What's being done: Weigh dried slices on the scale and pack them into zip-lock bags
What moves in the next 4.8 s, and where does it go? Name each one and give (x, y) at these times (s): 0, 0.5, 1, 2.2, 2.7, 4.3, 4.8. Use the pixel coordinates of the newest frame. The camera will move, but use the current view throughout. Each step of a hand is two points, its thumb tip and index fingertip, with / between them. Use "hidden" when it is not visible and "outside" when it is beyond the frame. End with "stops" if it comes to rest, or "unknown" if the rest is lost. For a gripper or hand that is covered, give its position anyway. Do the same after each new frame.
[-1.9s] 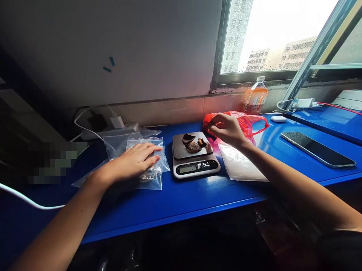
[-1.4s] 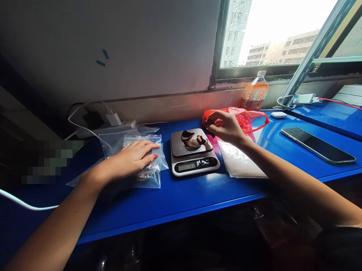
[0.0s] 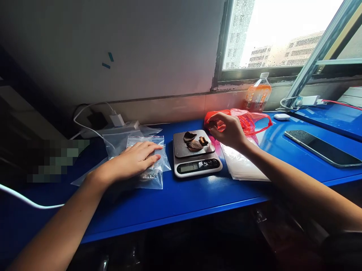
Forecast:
clear zip-lock bag: (244, 161) (244, 161) (244, 161) (244, 161) (244, 161) (248, 158) (246, 170)
right hand: (213, 128)/(209, 125) (210, 130)/(205, 129) (210, 131)/(205, 131) (233, 121)/(225, 125) (255, 104)/(251, 91) (231, 141)/(228, 142) (222, 140)/(222, 137)

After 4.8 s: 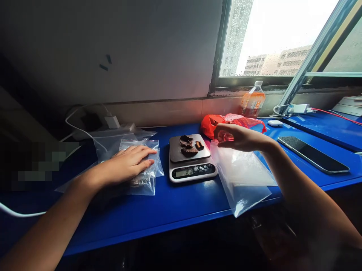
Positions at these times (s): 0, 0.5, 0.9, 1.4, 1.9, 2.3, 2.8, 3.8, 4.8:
clear zip-lock bag: (240, 177) (210, 212) (196, 207) (197, 208) (158, 210) (165, 210) (165, 210) (165, 212) (171, 212)
left hand: (155, 161)/(157, 153) (178, 160)/(186, 149) (188, 169)/(194, 157) (186, 176)/(188, 174) (178, 177)/(180, 177) (179, 179)/(180, 180) (179, 181)/(182, 179) (180, 181)/(181, 180) (181, 182)/(183, 183)
right hand: (218, 146)/(218, 142) (199, 164)/(211, 153) (196, 168)/(212, 159) (192, 179)/(204, 165) (194, 179)/(206, 165) (193, 179)/(205, 171) (194, 180)/(203, 171) (193, 181)/(203, 171) (188, 187)/(199, 166)

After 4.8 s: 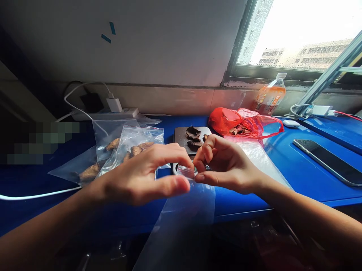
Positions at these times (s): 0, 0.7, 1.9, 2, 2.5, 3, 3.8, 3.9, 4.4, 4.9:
clear zip-lock bag: (180, 222) (163, 208) (157, 212) (159, 214) (157, 179) (146, 160) (146, 156) (146, 158) stops
left hand: (191, 181)/(191, 181) (181, 161)/(176, 163) (170, 158)/(166, 159) (172, 159)/(168, 161) (188, 174)/(192, 133) (182, 172)/(176, 112) (180, 167)/(177, 118) (180, 168)/(178, 119) (180, 165)/(181, 123) (179, 167)/(181, 125)
right hand: (199, 187)/(213, 163) (198, 194)/(200, 178) (224, 140)/(217, 147) (209, 153)/(203, 156) (188, 196)/(178, 149) (208, 138)/(211, 127) (201, 132)/(200, 131) (200, 142)/(200, 141) (200, 141)/(197, 140) (197, 137)/(197, 142)

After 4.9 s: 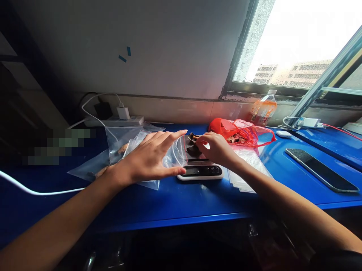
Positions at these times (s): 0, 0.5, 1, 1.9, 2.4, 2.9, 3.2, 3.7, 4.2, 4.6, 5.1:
bunch of dark dried slices: (194, 145) (193, 143) (192, 145) (192, 137) (191, 138) (191, 137) (190, 138) (192, 136) (176, 129) (170, 136) (163, 144)
clear zip-lock bag: (156, 162) (154, 161) (155, 162) (154, 161) (154, 160) (153, 160) (153, 160) (155, 156) (155, 152) (146, 152) (135, 140)
left hand: (183, 169)/(186, 133) (183, 168)/(184, 132) (183, 169)/(186, 132) (183, 165)/(184, 131) (182, 164)/(184, 131) (181, 162)/(182, 129) (182, 162)/(183, 129) (184, 159)/(178, 122) (187, 155)/(164, 111) (178, 145)/(156, 103) unknown
right hand: (199, 143)/(198, 148) (198, 134)/(202, 141) (198, 130)/(200, 133) (198, 131)/(191, 131) (197, 132)/(194, 135) (195, 133)/(188, 127) (195, 135)/(186, 125) (195, 138)/(189, 128) (177, 132)/(171, 121) (156, 132)/(152, 132) (133, 105)/(138, 106)

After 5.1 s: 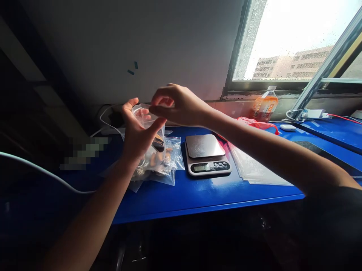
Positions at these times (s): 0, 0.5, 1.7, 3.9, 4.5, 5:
bunch of dark dried slices: (178, 143) (173, 151) (200, 203) (153, 154) stops
clear zip-lock bag: (150, 143) (164, 150) (190, 193) (150, 163) (150, 163) (164, 176)
right hand: (152, 113)/(154, 113) (185, 131)/(189, 131) (197, 151)/(194, 138) unknown

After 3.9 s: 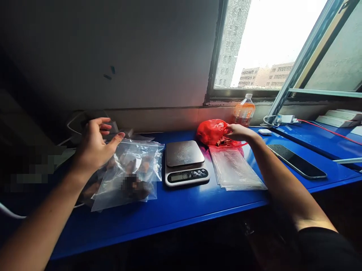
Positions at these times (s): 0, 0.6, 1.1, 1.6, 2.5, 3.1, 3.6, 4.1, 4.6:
clear zip-lock bag: (126, 177) (126, 177) (141, 191) (118, 171) (116, 168) stops
dried slice with tan center: hidden hidden hidden (232, 125) (176, 154) (177, 156) (175, 152) (170, 151) (172, 147)
left hand: (128, 136)/(113, 121) (139, 144)/(137, 148) (147, 160)/(147, 158) (118, 133)/(124, 134) (176, 154)/(174, 150) (180, 157)/(177, 163) (177, 150)/(175, 152) (174, 147)/(172, 149) (172, 143)/(171, 149)

